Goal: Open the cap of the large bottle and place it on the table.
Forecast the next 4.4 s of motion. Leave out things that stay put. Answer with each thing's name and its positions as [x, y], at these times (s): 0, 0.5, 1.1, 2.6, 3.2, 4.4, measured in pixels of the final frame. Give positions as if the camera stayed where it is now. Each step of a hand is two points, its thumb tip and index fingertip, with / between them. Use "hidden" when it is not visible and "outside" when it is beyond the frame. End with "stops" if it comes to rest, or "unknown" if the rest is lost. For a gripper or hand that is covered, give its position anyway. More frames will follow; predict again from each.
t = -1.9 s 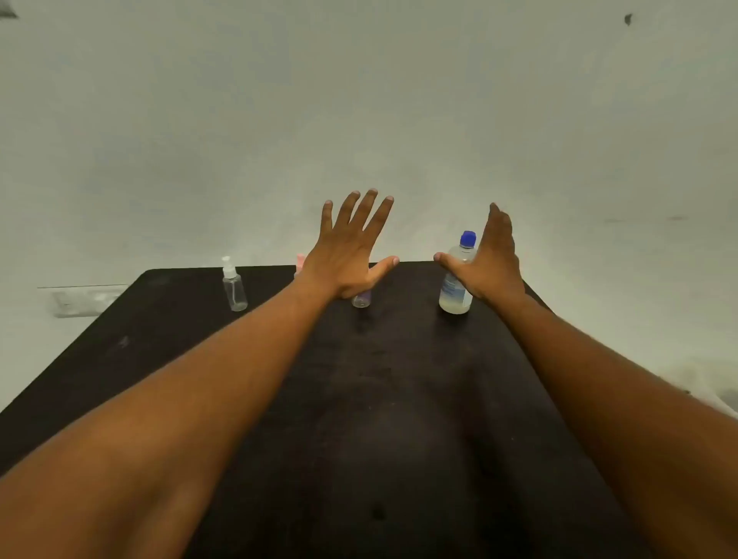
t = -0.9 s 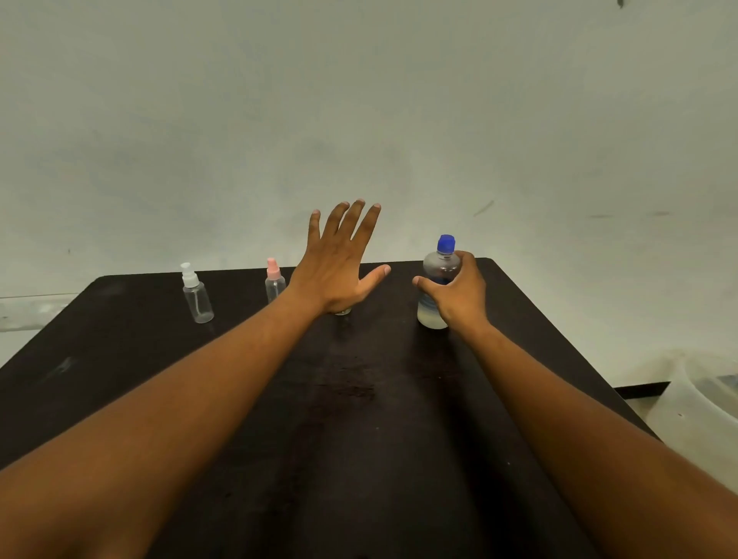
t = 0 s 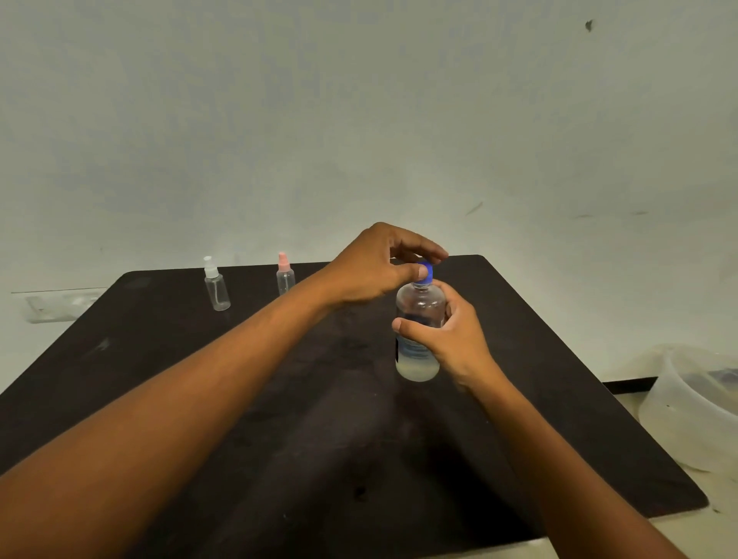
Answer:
large clear bottle with blue label: [420, 331] [415, 330] [415, 325] [419, 331] [419, 330] [499, 350]
blue screw cap: [424, 272] [420, 272] [420, 264] [423, 269] [426, 265] [466, 268]
left hand: [424, 268]/[441, 255] [414, 269]/[438, 260] [419, 262]/[431, 255] [417, 273]/[437, 265] [428, 268]/[434, 260] [462, 277]/[473, 261]
right hand: [395, 320]/[413, 284] [391, 316]/[409, 282] [390, 312]/[408, 276] [392, 317]/[413, 283] [394, 317]/[413, 279] [476, 339]/[497, 302]

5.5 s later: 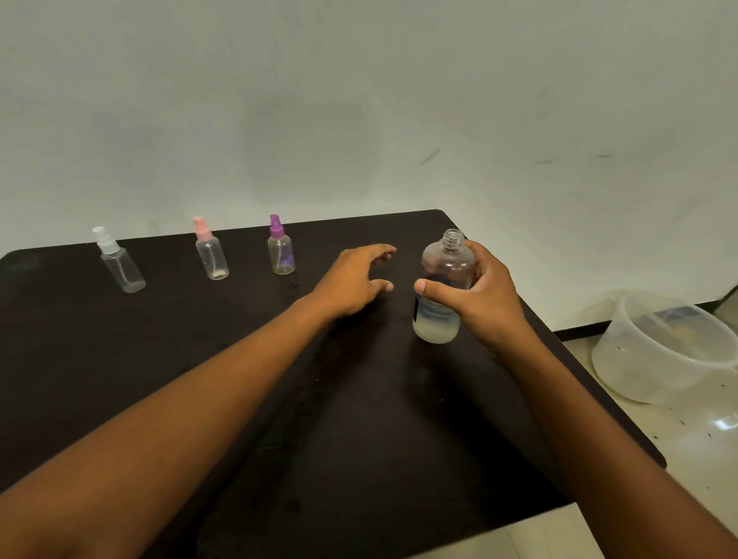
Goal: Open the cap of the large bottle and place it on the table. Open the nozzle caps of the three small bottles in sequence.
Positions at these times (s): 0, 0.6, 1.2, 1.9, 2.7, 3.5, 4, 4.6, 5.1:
large clear bottle with blue label: [443, 290] [399, 272] [397, 280] stops
small rounded clear bottle with purple tint: [281, 255] [281, 255] [281, 255] [281, 255] [270, 255] [254, 319] [257, 319] [248, 316] [252, 311]
purple spray nozzle: [276, 226] [276, 226] [276, 226] [276, 226] [274, 227] [249, 271] [251, 270] [240, 262] [245, 262]
left hand: [391, 289]/[392, 247] [327, 290]/[325, 247] [308, 290]/[299, 247] [241, 280]/[229, 234] [237, 275]/[224, 234] [250, 285]/[263, 263] [258, 283]/[259, 278] [250, 268]/[250, 270] [243, 272]/[266, 250]
right hand: [417, 286]/[440, 248] [370, 267]/[400, 234] [366, 275]/[404, 230] [260, 236]/[297, 182] [255, 261]/[270, 241] [233, 329]/[241, 300] [234, 327]/[242, 301] [224, 324]/[235, 290] [229, 316]/[240, 286]

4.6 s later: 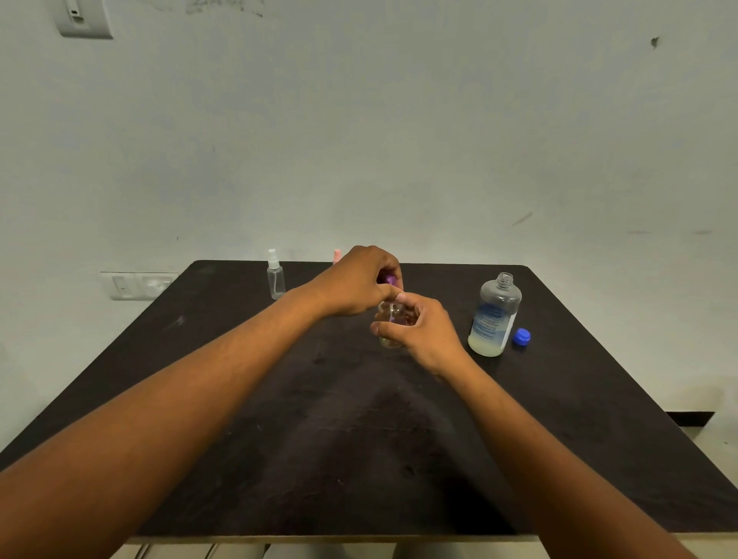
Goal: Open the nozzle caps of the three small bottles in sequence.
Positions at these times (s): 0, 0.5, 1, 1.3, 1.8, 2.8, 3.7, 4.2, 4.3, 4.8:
small rounded clear bottle with purple tint: [390, 323] [394, 319] [397, 319] [393, 319] [392, 316] [399, 322] [413, 329] stops
purple spray nozzle: [391, 284] [396, 283] [398, 284] [394, 282] [395, 274] [370, 239] [385, 315] [389, 329] stops
left hand: [397, 288]/[397, 290] [394, 290]/[411, 277] [397, 287]/[410, 276] [406, 281]/[398, 279] [406, 281]/[401, 279] [382, 245]/[378, 231] [384, 313]/[389, 309] [389, 323]/[390, 324] [389, 324]/[389, 326] [382, 317]/[381, 312]
right hand: [373, 326]/[379, 303] [376, 320]/[385, 301] [377, 321]/[386, 303] [374, 321]/[383, 304] [374, 317]/[383, 298] [378, 325]/[390, 302] [400, 337]/[410, 314] [401, 339]/[412, 314] [401, 339]/[412, 315] [395, 331]/[421, 294]

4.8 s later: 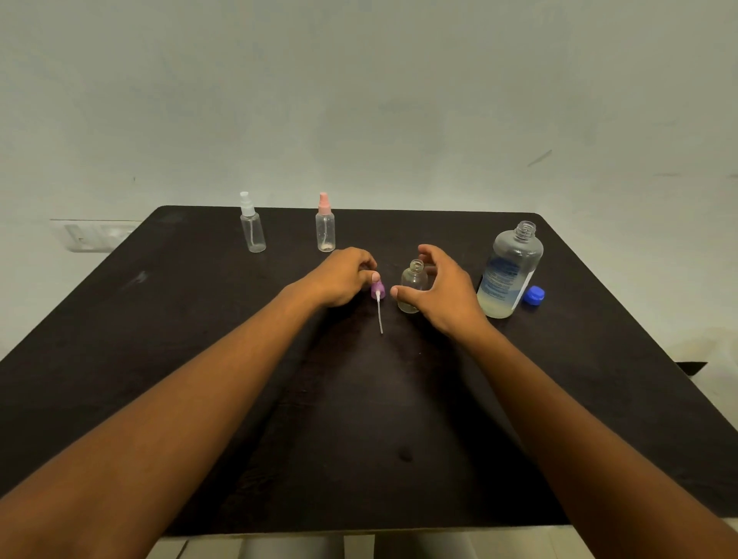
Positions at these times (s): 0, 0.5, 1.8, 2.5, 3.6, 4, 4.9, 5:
small slim clear bottle with residue: [325, 232] [325, 232] [317, 233] [313, 261] [326, 270] stops
pink spray nozzle: [324, 203] [324, 203] [320, 202] [312, 218] [320, 221] stops
left hand: [376, 273]/[374, 266] [322, 250]/[324, 241] [282, 245]/[286, 232] [309, 214]/[323, 207] [334, 226]/[326, 225] [333, 227]/[329, 221] [323, 224]/[340, 204] [320, 222]/[341, 205]
right hand: [391, 289]/[422, 246] [348, 232]/[383, 184] [310, 236]/[322, 217] [302, 263]/[311, 240] [311, 274]/[320, 253] [312, 272]/[321, 253] [314, 268]/[325, 245] [313, 269]/[324, 245]

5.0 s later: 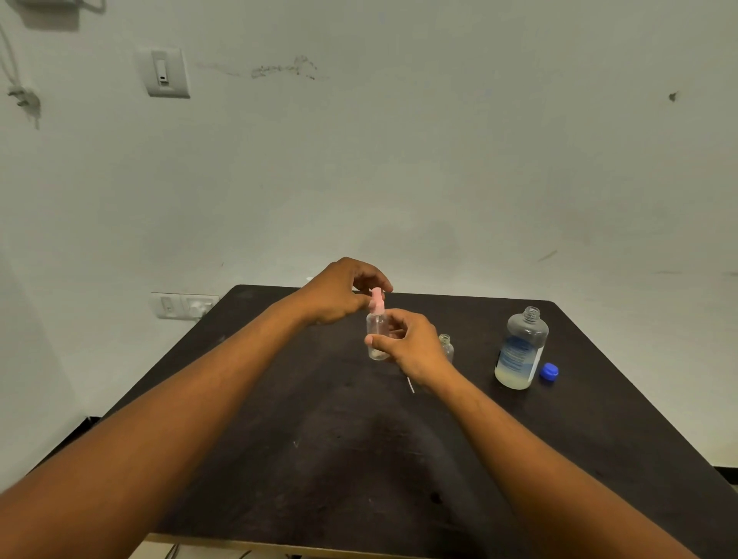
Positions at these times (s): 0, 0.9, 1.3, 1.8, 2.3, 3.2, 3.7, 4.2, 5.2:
small slim clear bottle with residue: [377, 335] [370, 339] [368, 341] [367, 347] stops
pink spray nozzle: [377, 301] [345, 266] [328, 282] [338, 331] [343, 347] [326, 350] stops
left hand: [374, 302]/[390, 291] [348, 272]/[347, 269] [329, 287]/[328, 277] [339, 330]/[341, 328] [341, 346]/[343, 346] [301, 339]/[299, 321] [294, 341]/[295, 328] [271, 336]/[273, 323] [276, 302]/[278, 288]
right hand: [366, 336]/[374, 319] [360, 343]/[367, 327] [359, 348]/[369, 333] [357, 353]/[370, 335] [366, 326]/[381, 308] [322, 297]/[345, 268] [299, 286]/[323, 264] [290, 306]/[315, 290] [292, 309]/[301, 294]

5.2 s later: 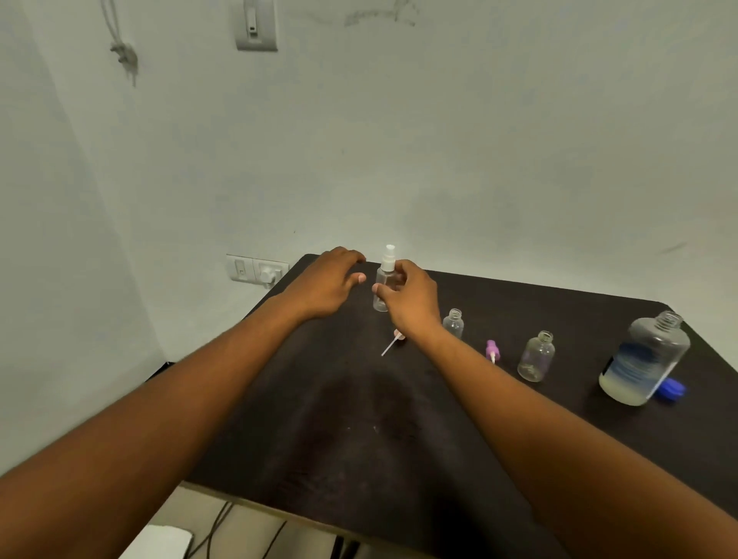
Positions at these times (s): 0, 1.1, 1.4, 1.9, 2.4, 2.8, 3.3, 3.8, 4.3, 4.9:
small slim clear bottle: [384, 289] [478, 309] [471, 306] [474, 308] [477, 308] [469, 310] [468, 309] [468, 307] [466, 305] [463, 301]
white spray nozzle: [389, 257] [485, 268] [476, 265] [480, 264] [483, 265] [474, 266] [472, 265] [475, 262] [472, 260] [466, 250]
left hand: [361, 276]/[362, 261] [488, 277]/[473, 280] [495, 276]/[472, 273] [487, 278]/[476, 275] [478, 279]/[487, 260] [485, 280]/[467, 261] [484, 279]/[469, 259] [479, 277]/[482, 252] [467, 274]/[477, 253] [466, 260]/[464, 254]
right hand: [377, 285]/[387, 269] [465, 303]/[477, 286] [461, 301]/[476, 282] [465, 301]/[473, 281] [465, 301]/[477, 289] [458, 304]/[471, 283] [459, 303]/[471, 283] [459, 298]/[472, 281] [454, 295]/[467, 280] [448, 294]/[464, 281]

